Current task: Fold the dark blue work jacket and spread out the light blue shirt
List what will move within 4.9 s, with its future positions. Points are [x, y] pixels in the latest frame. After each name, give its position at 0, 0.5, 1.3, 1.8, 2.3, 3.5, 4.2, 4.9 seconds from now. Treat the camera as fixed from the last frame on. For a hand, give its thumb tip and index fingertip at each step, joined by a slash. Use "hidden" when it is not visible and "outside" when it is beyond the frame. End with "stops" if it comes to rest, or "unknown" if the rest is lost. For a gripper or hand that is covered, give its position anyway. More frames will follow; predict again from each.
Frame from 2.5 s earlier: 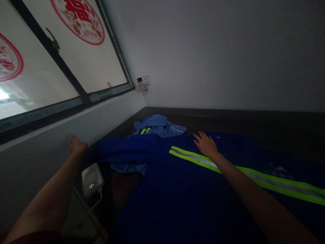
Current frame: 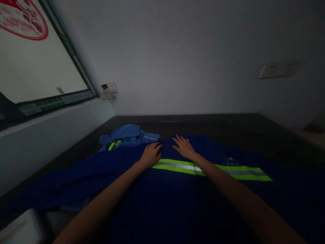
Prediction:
dark blue work jacket with reflective stripe: [190, 197] [192, 195] [191, 196] [192, 196] [192, 197] [193, 198] [204, 205] [198, 196]
left hand: [161, 153]/[163, 145] [168, 149]/[168, 141] [183, 153]/[183, 144] [182, 153]/[184, 145] unknown
right hand: [173, 145]/[173, 138] [178, 134]/[177, 131] [177, 134]/[176, 132] [175, 135]/[176, 132] [177, 134]/[175, 132] [172, 141]/[173, 135] outside/[321, 172] outside

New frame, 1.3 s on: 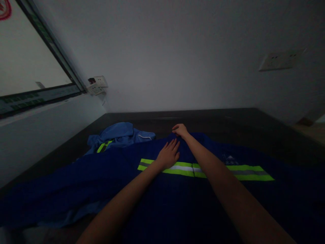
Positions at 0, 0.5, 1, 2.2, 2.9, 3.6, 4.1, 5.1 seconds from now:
dark blue work jacket with reflective stripe: [189, 198] [190, 198] [190, 198] [191, 200] [203, 209] [196, 197] [204, 204] [216, 213]
right hand: [173, 132]/[173, 130] [171, 134]/[172, 130] [173, 132]/[171, 130] [168, 139]/[169, 133] outside outside outside unknown

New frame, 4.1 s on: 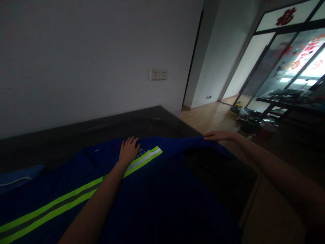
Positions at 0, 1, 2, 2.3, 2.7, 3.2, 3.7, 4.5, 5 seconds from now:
left hand: [139, 144]/[138, 139] [160, 133]/[160, 132] [179, 156]/[179, 149] [179, 157]/[179, 149] [179, 152]/[178, 147] [159, 134]/[157, 139] [156, 135]/[155, 136] [174, 149]/[175, 144] [185, 164]/[178, 149]
right hand: [204, 139]/[205, 142] [225, 131]/[225, 132] [202, 142]/[203, 138] unknown

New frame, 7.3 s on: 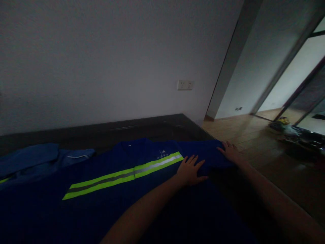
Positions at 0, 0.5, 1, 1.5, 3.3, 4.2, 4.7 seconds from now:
dark blue work jacket with reflective stripe: [140, 200] [137, 214] [138, 208] [136, 211] [134, 208] [121, 230] [126, 217]
left hand: [209, 180]/[205, 161] [187, 163]/[187, 161] [104, 161]/[104, 154] [100, 162]/[102, 156] unknown
right hand: [219, 147]/[219, 143] [179, 141]/[176, 136] [154, 148]/[155, 144] [153, 150]/[156, 143] outside/[61, 190] [124, 165]/[125, 162] [154, 154]/[153, 150]

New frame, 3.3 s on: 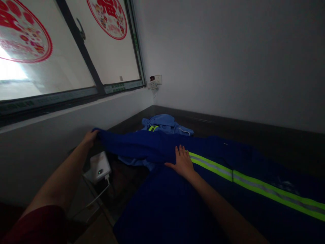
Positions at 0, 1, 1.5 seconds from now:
dark blue work jacket with reflective stripe: [213, 203] [225, 217] [218, 207]
left hand: [99, 122]/[100, 123] [218, 194]/[235, 188] [174, 136]/[176, 133]
right hand: [164, 162]/[176, 147] [233, 162]/[231, 159] [286, 179]/[277, 170]

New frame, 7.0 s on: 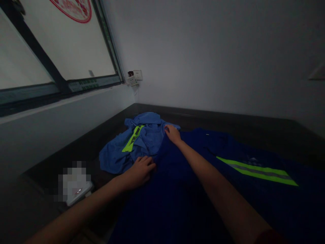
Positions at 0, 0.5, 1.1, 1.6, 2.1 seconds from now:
dark blue work jacket with reflective stripe: [201, 190] [208, 203] [210, 201] stops
left hand: [147, 173]/[154, 172] [169, 148]/[171, 142] [157, 142]/[159, 136] [153, 137]/[154, 131] [156, 138]/[158, 136]
right hand: [166, 130]/[164, 128] [173, 167]/[171, 160] [176, 192]/[168, 176] unknown

